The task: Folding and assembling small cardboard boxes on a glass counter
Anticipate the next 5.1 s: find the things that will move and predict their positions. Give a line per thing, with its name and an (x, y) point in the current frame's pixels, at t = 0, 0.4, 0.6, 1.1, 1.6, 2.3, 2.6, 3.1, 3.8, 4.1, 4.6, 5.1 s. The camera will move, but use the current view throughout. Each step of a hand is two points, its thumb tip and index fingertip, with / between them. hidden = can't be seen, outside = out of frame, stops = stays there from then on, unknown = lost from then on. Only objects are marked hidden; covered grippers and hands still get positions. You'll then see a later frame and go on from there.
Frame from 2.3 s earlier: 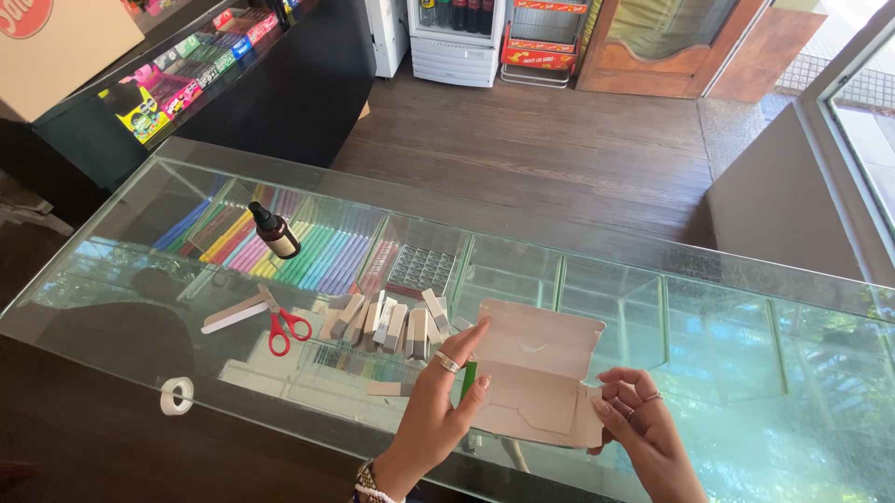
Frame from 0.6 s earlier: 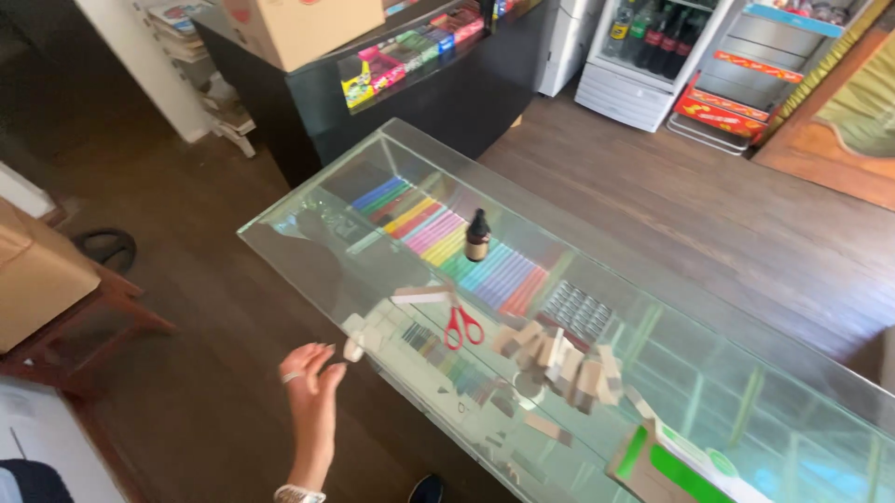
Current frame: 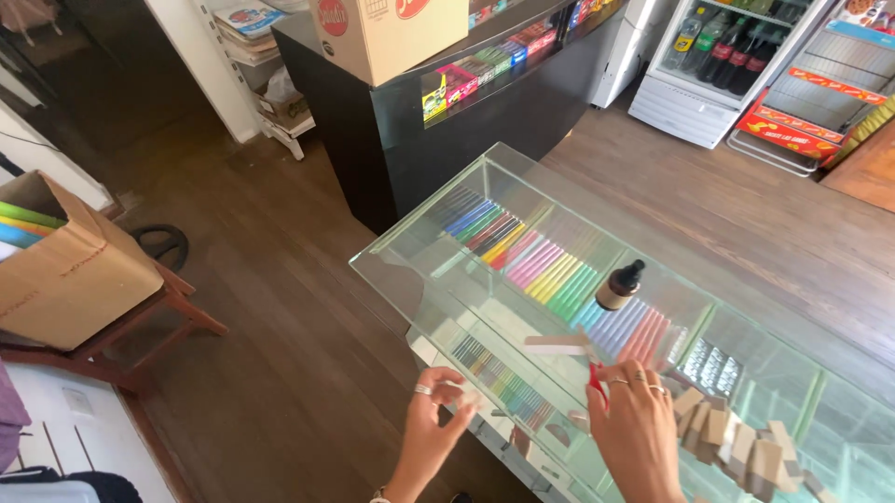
red-handled scissors: (594, 372) (596, 373) (600, 379) (607, 381) (575, 431) (530, 483) (539, 487) (539, 474) (517, 456) (513, 449) (578, 421) (574, 407)
white tape roll: (466, 401) (465, 428) (462, 433) (457, 434) (453, 432) (445, 419) (456, 410) (460, 440) (460, 449) (459, 452) (459, 420) (459, 396)
left hand: (481, 408)/(466, 384) (467, 421)/(460, 401) (464, 428)/(465, 398) (461, 440)/(471, 407) (458, 435)/(448, 396) (455, 421)/(475, 406) (460, 419)/(477, 410) (465, 420)/(477, 413) (465, 422)/(478, 411) (465, 423)/(479, 409) (466, 392)/(476, 357) (472, 375)/(492, 359)
right hand: (589, 390)/(598, 381) (595, 391)/(605, 371) (612, 401)/(610, 363) (628, 411)/(624, 387) (563, 427)/(562, 405) (521, 501)/(520, 485) (533, 501)/(533, 487) outside/(536, 486) (507, 467)/(507, 467) (509, 459)/(504, 456) (562, 450)/(552, 416) (561, 423)/(552, 396)

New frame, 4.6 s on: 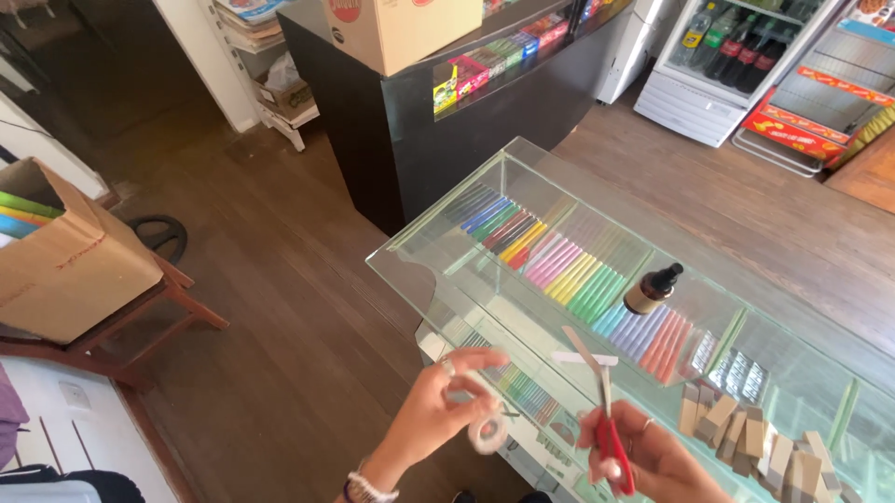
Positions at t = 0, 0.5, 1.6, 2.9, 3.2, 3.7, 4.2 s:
red-handled scissors: (610, 430) (604, 415) (619, 470) (624, 449) stops
white tape roll: (488, 430) (486, 405) hidden hidden (519, 421) stops
left hand: (497, 401)/(506, 364) (502, 384)/(523, 366) (608, 433)/(597, 411) outside outside outside outside
right hand: (597, 462)/(583, 425) (594, 433)/(581, 403) (641, 423)/(591, 426) outside outside outside outside

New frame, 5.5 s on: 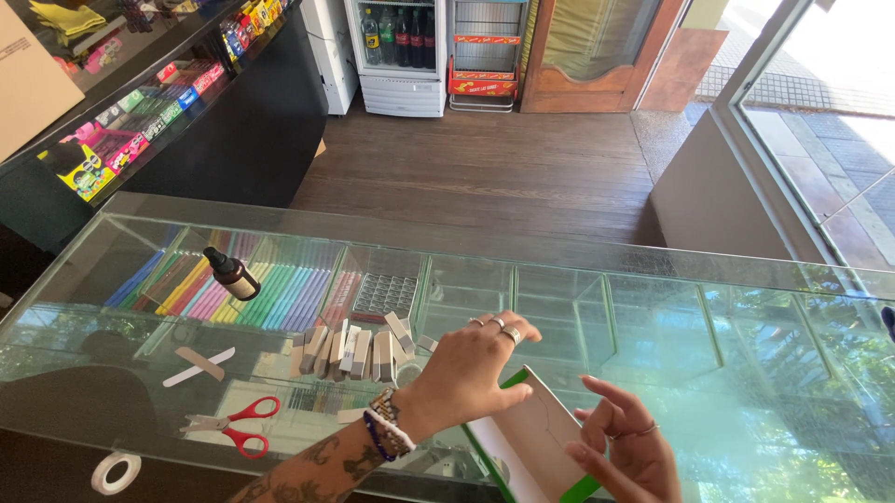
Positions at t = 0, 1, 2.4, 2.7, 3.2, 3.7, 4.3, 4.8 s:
green and white cardboard box: (529, 440) (552, 462) (546, 428) (556, 438) (557, 438) stops
left hand: (529, 392)/(532, 343) (543, 457)/(556, 367) (520, 447)/(516, 429) (543, 396)/(554, 378) (564, 382)/(554, 391) (553, 382)/(547, 394) (552, 393)/(538, 393) (549, 412)/(548, 390)
right hand: (570, 447)/(583, 381) (569, 444)/(626, 363) (594, 437)/(634, 389) (579, 430)/(598, 386) (579, 433)/(594, 387) (567, 428)/(595, 369) (586, 402)/(589, 404) (592, 395)/(586, 379)

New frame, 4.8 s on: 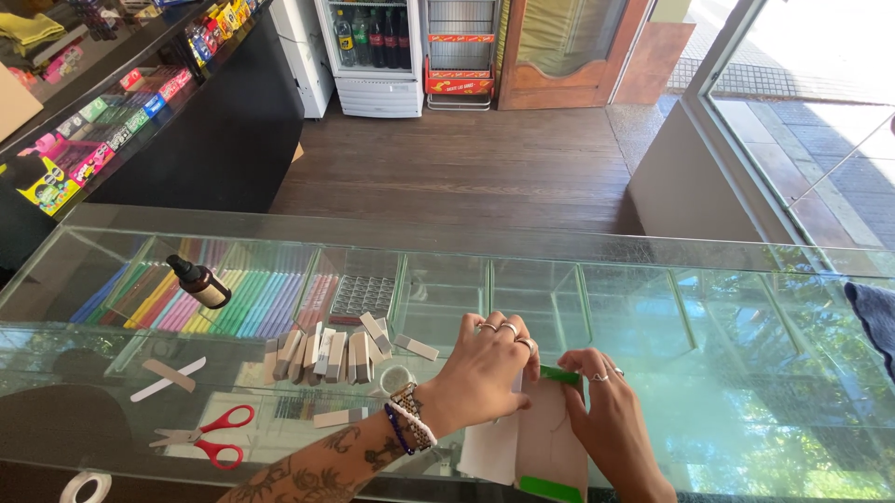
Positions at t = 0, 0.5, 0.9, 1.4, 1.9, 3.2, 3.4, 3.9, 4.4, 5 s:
green and white cardboard box: (537, 436) (528, 434) (529, 406) (546, 389) (553, 365) (566, 460) (564, 459) (568, 456) stops
left hand: (528, 404)/(526, 382) (521, 390)/(553, 316) (528, 461)/(535, 460) (502, 368)/(516, 391) (544, 441)/(539, 422) (535, 453)/(556, 418) (540, 459)/(544, 396) (550, 453)/(549, 414) (548, 455)/(537, 411) (553, 454)/(538, 407)
right hand: (570, 385)/(564, 370) (578, 413)/(581, 394) (587, 435)/(628, 407) (551, 481)/(590, 442) (555, 464)/(621, 405) (586, 498)/(598, 464) (588, 490)/(597, 465) (593, 482)/(592, 462) (594, 476)/(591, 458) (589, 472)/(588, 453)

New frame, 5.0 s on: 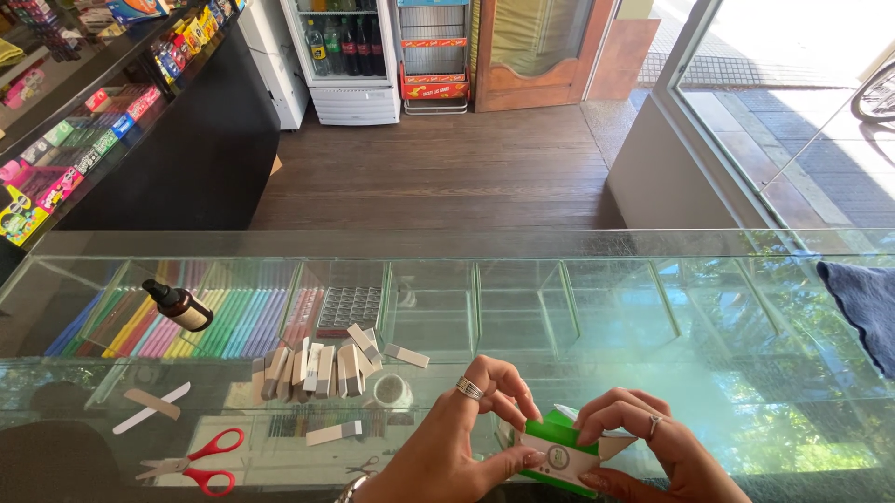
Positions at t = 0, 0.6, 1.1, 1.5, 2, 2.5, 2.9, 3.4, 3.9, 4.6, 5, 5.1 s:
green and white cardboard box: (562, 450) (558, 443) (555, 447) (558, 442) (556, 428) (556, 432) (555, 425) stops
left hand: (546, 454)/(528, 408) (536, 458)/(522, 403) (541, 462)/(532, 402) (538, 427)/(542, 399) (539, 413)/(522, 354) (541, 436)/(515, 367) (535, 439)/(526, 379) (545, 424)/(530, 400) (545, 424)/(525, 399) (531, 406)/(511, 394) stops
right hand: (583, 468)/(581, 449) (585, 460)/(585, 451) (564, 477)/(576, 465) (561, 481)/(577, 456) (562, 467)/(580, 430) (554, 473)/(604, 363) (563, 469)/(594, 387) (551, 466)/(592, 382) (554, 468)/(591, 386) (556, 466)/(602, 389) (554, 467)/(597, 402) (551, 465)/(593, 413)

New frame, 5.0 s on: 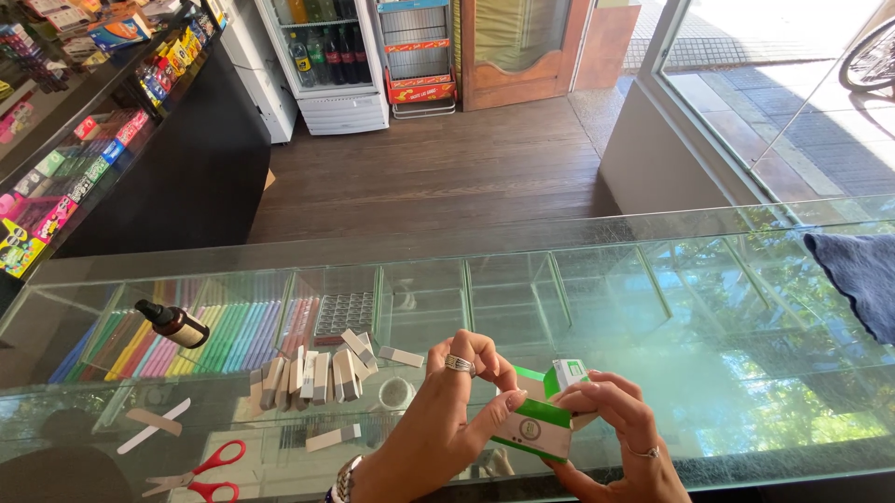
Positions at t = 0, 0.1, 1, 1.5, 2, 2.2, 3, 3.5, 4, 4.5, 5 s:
left hand: (515, 394)/(492, 385) (515, 395)/(492, 387) (516, 400)/(490, 390) (527, 412)/(493, 403) (534, 415)/(501, 407) (533, 407)/(498, 401) (533, 407)/(500, 400) (535, 415)/(503, 413) (534, 417)/(504, 414) (520, 407)/(490, 397) (510, 393)/(491, 398)
right hand: (546, 455)/(582, 388) (543, 454)/(578, 399) (549, 451)/(583, 402) (541, 452)/(571, 390) (534, 452)/(575, 394) (534, 455)/(575, 396) (531, 457)/(574, 399) (585, 451)/(581, 401) (575, 426)/(584, 398) (578, 420)/(590, 394) (572, 417)/(588, 385)

